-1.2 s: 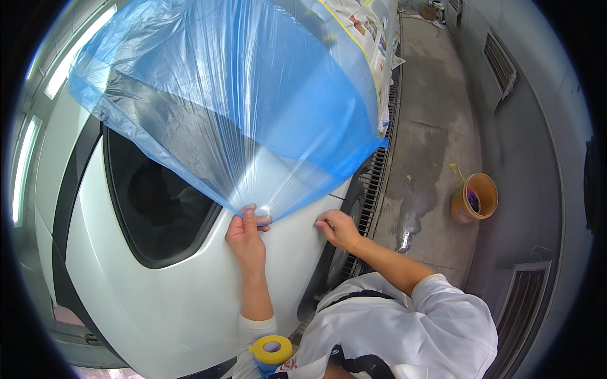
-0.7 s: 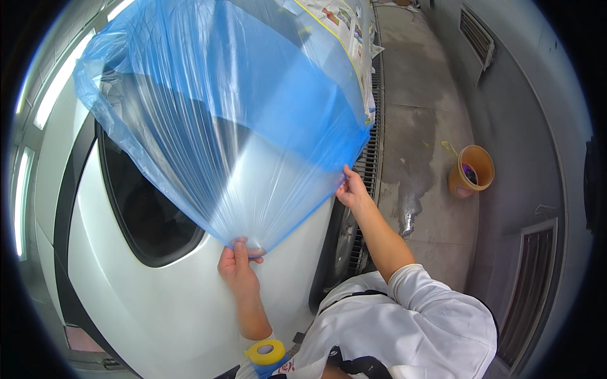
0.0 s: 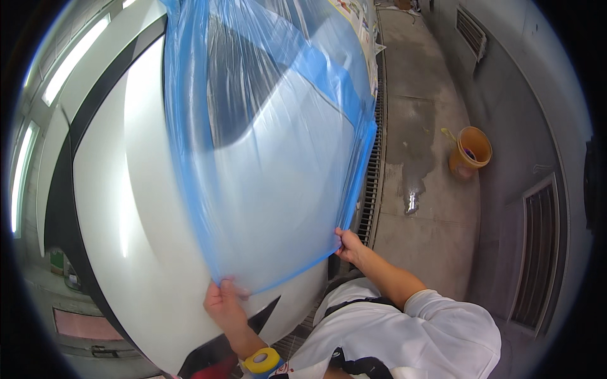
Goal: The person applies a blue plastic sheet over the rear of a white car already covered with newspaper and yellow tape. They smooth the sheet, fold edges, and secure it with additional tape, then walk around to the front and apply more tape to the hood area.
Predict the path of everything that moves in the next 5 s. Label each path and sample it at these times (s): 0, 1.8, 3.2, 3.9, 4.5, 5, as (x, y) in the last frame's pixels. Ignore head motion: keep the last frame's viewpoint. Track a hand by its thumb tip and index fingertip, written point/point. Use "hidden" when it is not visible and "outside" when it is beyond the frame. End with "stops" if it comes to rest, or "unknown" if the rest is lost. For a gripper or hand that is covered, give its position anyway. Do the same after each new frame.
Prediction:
blue plastic sheet: (270, 152) (242, 222) (173, 131) (180, 272) (204, 239) (228, 206)
blue masking film roll with yellow end: (265, 365) outside hidden outside outside hidden
left hand: (223, 279)/(231, 277) (186, 364)/(191, 364) (191, 369)/(192, 366) (192, 369)/(194, 367) (177, 366)/(175, 362) (162, 363)/(165, 364)
right hand: (336, 227)/(332, 230) (320, 321)/(323, 323) (36, 242)/(36, 236) (147, 326)/(144, 315) (270, 333)/(270, 333) (327, 281)/(326, 285)

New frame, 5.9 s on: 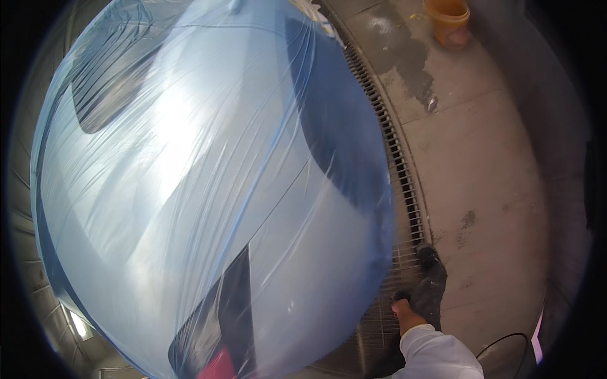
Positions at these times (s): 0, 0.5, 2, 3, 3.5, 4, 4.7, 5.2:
blue plastic sheet: (213, 180) (140, 180) outside stops
right hand: (395, 302)/(393, 307) (397, 259)/(395, 258) outside outside outside outside outside outside

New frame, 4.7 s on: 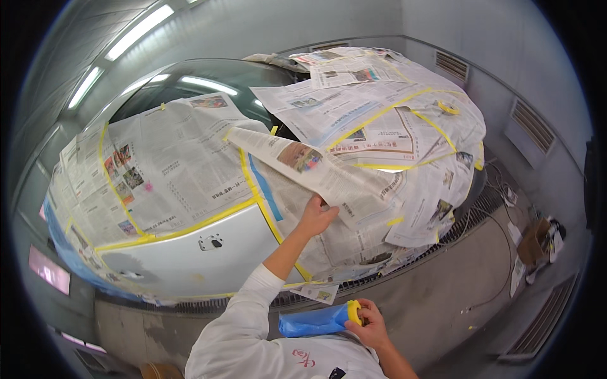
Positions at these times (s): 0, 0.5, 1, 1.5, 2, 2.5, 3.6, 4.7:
blue masking film roll with yellow end: (321, 319) (342, 295) (341, 283) (353, 280) (365, 276) (371, 286) (352, 117) (355, 118)
newspaper sheet with blue stripes: (308, 172) (325, 161) (320, 153) (322, 155) stops
left hand: (337, 208)/(336, 192) (345, 126)/(339, 121) (333, 113)/(324, 112) (339, 116)/(333, 107) (382, 267)/(389, 258) (378, 292)/(380, 276) (361, 111)/(341, 104) (326, 335)/(324, 332)
right hand: (344, 325)/(352, 318) (368, 294)/(374, 290) (362, 286)/(369, 280) unknown

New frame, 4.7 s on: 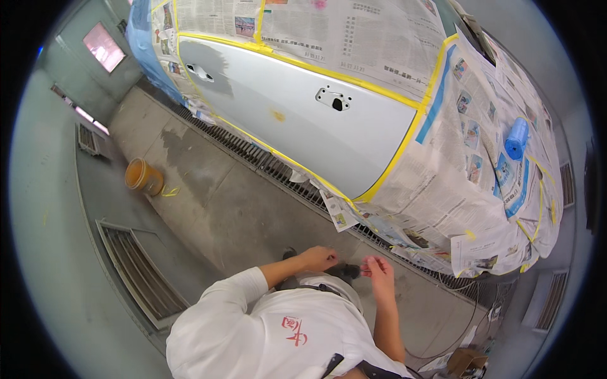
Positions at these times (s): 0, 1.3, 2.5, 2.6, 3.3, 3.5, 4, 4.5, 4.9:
yellow masking tape roll: (553, 213) (553, 213) (362, 165) (357, 165) (367, 130) (367, 130) (360, 131) (363, 141) (365, 141)
left hand: (336, 264)/(334, 260) (281, 244)/(279, 244) (346, 156)/(343, 156) (338, 148)/(336, 150) (319, 105)/(318, 109) (319, 103)/(319, 108) (320, 107)/(321, 117) (325, 119)/(321, 102) (332, 108)/(322, 101)
right hand: (370, 259)/(366, 258) (514, 230)/(516, 228) (359, 174)/(362, 167) (354, 168)/(357, 161) (352, 109)/(356, 109) (350, 111)/(354, 110) (345, 114)/(348, 112) (355, 121)/(358, 121) (360, 116)/(363, 118)

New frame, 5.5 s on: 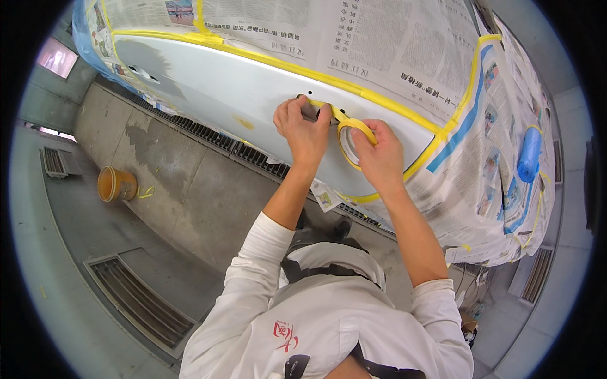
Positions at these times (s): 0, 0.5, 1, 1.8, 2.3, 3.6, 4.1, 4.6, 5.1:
yellow masking tape roll: (357, 143) (342, 149) (341, 147) (350, 151) (297, 235) (355, 179) (367, 145) (367, 153) (367, 152)
left hand: (327, 110)/(305, 101) (327, 109)/(303, 99) (330, 115)/(305, 98) (337, 118)/(305, 95) (336, 119)/(305, 98) (321, 133)/(321, 136) (307, 100)/(303, 103) (324, 109)/(303, 98) (326, 109)/(303, 98)
right hand: (353, 132)/(358, 129) (349, 131)/(349, 133) (352, 130)/(351, 132) (338, 159)/(348, 142) (297, 249)/(297, 246) (356, 186)/(354, 167) (366, 135)/(369, 129) (365, 137)/(370, 133) (361, 139)/(366, 135)

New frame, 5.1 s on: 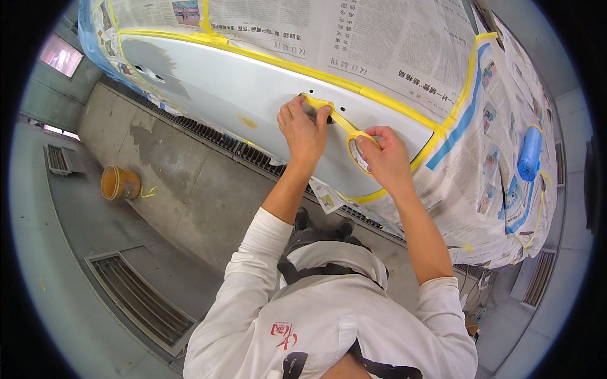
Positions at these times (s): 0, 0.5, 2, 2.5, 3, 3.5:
yellow masking tape roll: (365, 153) (360, 147) (348, 171) (363, 143) (362, 148) (346, 155)
left hand: (326, 110)/(303, 99) (331, 117)/(300, 99) (314, 127)/(317, 129) (304, 105)/(301, 108) (315, 107)/(298, 102) (335, 119)/(298, 101)
right hand: (359, 139)/(364, 136) (353, 144)/(358, 137) (350, 182)/(348, 162) (360, 132)/(364, 129) (359, 133)/(365, 131) (327, 179)/(323, 165)

